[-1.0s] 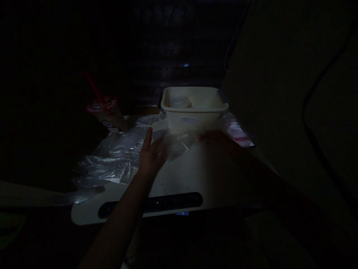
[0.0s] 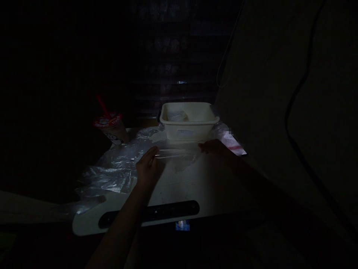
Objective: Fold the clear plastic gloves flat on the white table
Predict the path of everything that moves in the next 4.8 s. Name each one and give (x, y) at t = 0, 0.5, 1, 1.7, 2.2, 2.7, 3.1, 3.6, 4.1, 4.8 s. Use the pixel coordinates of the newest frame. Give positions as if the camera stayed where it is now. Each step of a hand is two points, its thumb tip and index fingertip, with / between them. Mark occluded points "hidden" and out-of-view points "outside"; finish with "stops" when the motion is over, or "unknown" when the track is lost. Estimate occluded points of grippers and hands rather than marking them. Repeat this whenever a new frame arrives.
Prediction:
clear plastic glove: (178, 157) (179, 153) (180, 158) (185, 152) (189, 148) (190, 168) (191, 169) (187, 168) (185, 167) (183, 168)
left hand: (155, 158)/(160, 150) (159, 158)/(162, 152) (167, 161)/(166, 150) (173, 151)/(172, 151) (176, 170)/(180, 168) (172, 187)/(177, 187) (169, 176)/(176, 170) (200, 193)/(191, 175) (205, 206)/(202, 183) (206, 213)/(203, 188)
right hand: (197, 145)/(203, 152) (197, 145)/(199, 148) (201, 146)/(198, 144) (206, 135)/(205, 140) (218, 149)/(207, 147) (209, 161)/(204, 155) (215, 163)/(213, 152) (205, 176)/(200, 163) (195, 174)/(189, 162) (195, 164)/(191, 153)

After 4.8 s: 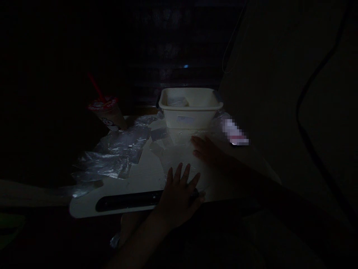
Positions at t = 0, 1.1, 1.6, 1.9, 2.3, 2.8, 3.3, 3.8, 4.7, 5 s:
right hand: (194, 152)/(190, 142) (188, 150)/(185, 140) (184, 159)/(178, 147) (182, 151)/(178, 142) (179, 150)/(175, 141) (171, 154)/(165, 146) (190, 141)/(186, 139) (211, 153)/(211, 153) (210, 151)/(211, 153) (206, 146)/(206, 143)

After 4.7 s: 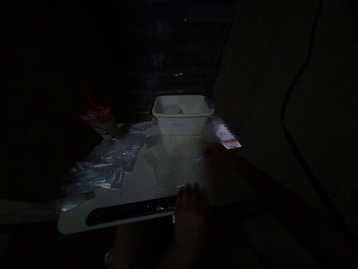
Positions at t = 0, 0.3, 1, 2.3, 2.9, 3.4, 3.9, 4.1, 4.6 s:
left hand: (207, 205)/(206, 191) (206, 203)/(206, 192) (202, 209)/(206, 197) (200, 210)/(200, 191) (201, 207)/(206, 198) (209, 212)/(204, 187) (210, 215)/(204, 191) (212, 216)/(204, 191) (199, 219)/(197, 190)
right hand: (204, 156)/(206, 158) (200, 152)/(199, 149) (183, 155)/(179, 152) (190, 160)/(189, 152) (190, 160)/(188, 152) (188, 167)/(188, 148) (184, 160)/(184, 142) (177, 166)/(177, 145) (171, 146)/(169, 148)

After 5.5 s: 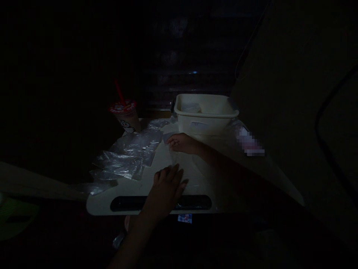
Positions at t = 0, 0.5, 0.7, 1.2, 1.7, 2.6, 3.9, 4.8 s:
clear plastic glove: (189, 167) (191, 169) (191, 169) (190, 170) (189, 171) (188, 172) (191, 176) (193, 185)
left hand: (184, 185)/(185, 172) (183, 185)/(183, 173) (184, 186)/(183, 173) (176, 178)/(175, 163) (180, 180)/(177, 166) (180, 175)/(177, 160) (174, 213)/(185, 205) (177, 203)/(184, 189)
right hand: (170, 149)/(166, 146) (186, 153)/(184, 155) (186, 154)/(184, 156) (188, 158)/(185, 160) (184, 163)/(179, 154) (185, 172)/(185, 155) (218, 213)/(210, 198) (222, 200)/(207, 193)

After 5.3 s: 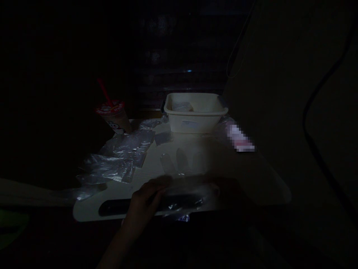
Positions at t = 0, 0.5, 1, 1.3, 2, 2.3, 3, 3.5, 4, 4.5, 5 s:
clear plastic glove: (185, 189) (184, 175) (183, 170) (186, 168) (184, 166) (181, 167) (182, 169) stops
left hand: (164, 191)/(170, 185) (167, 180)/(168, 180) (162, 174)/(160, 166) (183, 176)/(180, 161) (180, 180)/(178, 163) (180, 180)/(176, 163) (181, 175)/(174, 162) (174, 173)/(170, 158) unknown
right hand: (209, 185)/(202, 186) (202, 169)/(206, 178) (200, 165)/(202, 172) (200, 165)/(203, 172) (174, 177)/(173, 160) (179, 178)/(180, 160) (189, 171)/(191, 156) stops

